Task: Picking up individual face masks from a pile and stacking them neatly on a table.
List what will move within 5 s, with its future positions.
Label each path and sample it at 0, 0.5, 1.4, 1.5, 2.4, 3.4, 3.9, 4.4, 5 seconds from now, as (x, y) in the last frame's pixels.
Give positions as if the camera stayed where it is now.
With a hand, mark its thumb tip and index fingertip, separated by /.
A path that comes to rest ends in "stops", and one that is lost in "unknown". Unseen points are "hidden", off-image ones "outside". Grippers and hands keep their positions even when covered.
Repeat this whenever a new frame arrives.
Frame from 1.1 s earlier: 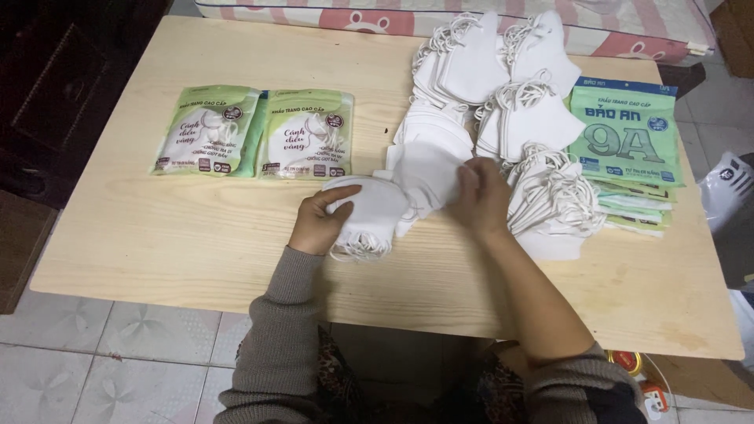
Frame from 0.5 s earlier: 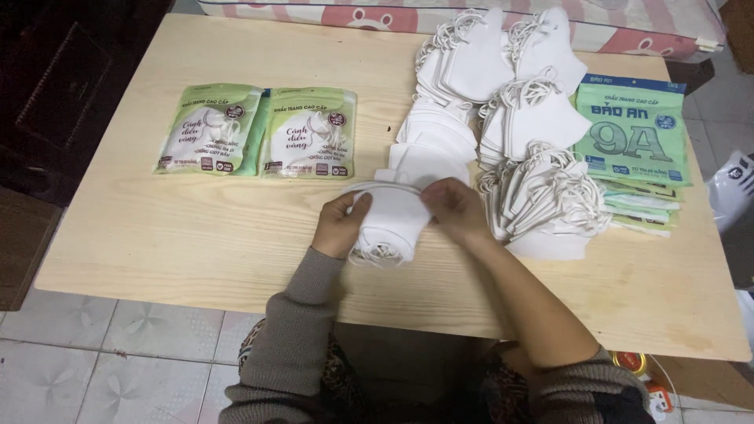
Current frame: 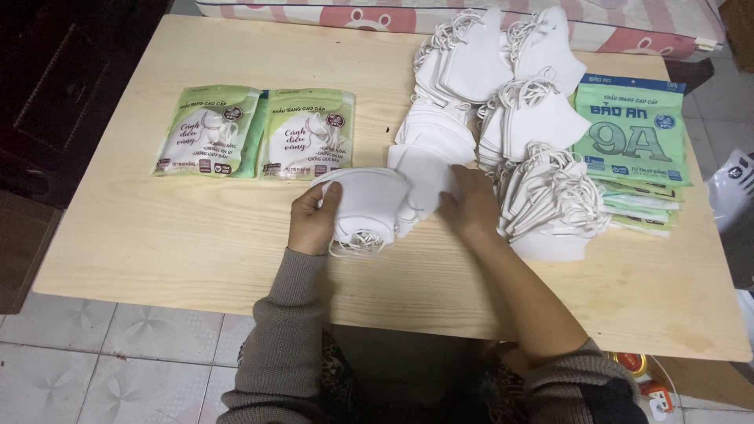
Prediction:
stack of white face masks: (365, 212) (369, 214) (348, 202) (348, 203) (396, 233) (419, 225) (419, 232) (416, 242) (425, 227)
white face mask: (426, 181) (442, 171) (354, 190) (353, 191) hidden hidden hidden hidden hidden
white face mask: hidden hidden (418, 190) (416, 191) (398, 222) hidden hidden hidden hidden
left hand: (337, 183)/(345, 178) (347, 186)/(354, 183) (315, 176)/(322, 169) (314, 176)/(321, 171) (378, 206)/(376, 187) (371, 208)/(385, 191) (380, 202)/(398, 193) (408, 222)/(413, 216) (412, 225)/(397, 194)
right hand: (445, 196)/(455, 167) (486, 161)/(487, 157) (443, 196)/(457, 166) (446, 194)/(451, 175) (436, 238)/(415, 212) (420, 257)/(434, 214) (426, 249)/(428, 230) (451, 227)/(427, 203) (433, 237)/(438, 217)

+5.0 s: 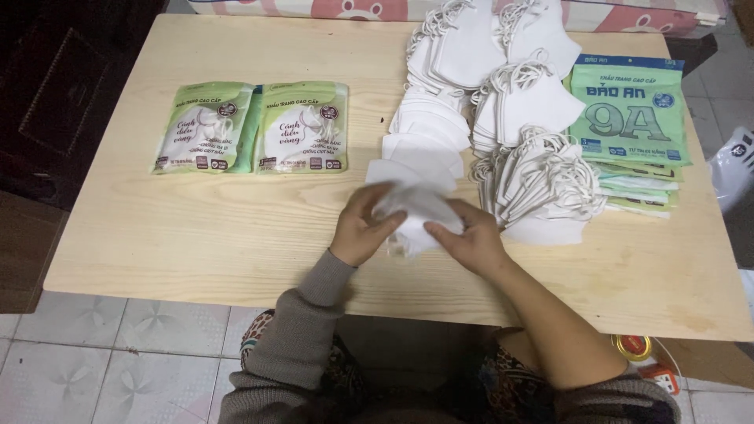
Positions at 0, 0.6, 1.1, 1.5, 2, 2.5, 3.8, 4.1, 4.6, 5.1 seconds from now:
stack of white face masks: (417, 217) (390, 242) (396, 244) (396, 247) (397, 247) (398, 247) stops
left hand: (404, 214)/(389, 184) (368, 191)/(389, 198) (379, 189)/(408, 196) (378, 194)/(399, 206) (378, 198)/(402, 204) (378, 199)/(401, 205) (379, 192)/(401, 196) stops
right hand: (425, 226)/(430, 206) (406, 254)/(402, 227) (414, 240)/(417, 204) (401, 265)/(404, 232) (408, 256)/(403, 232) (418, 246)/(402, 229) (413, 249)/(405, 225) (411, 254)/(407, 225) (406, 256)/(405, 223) (403, 257)/(406, 220)

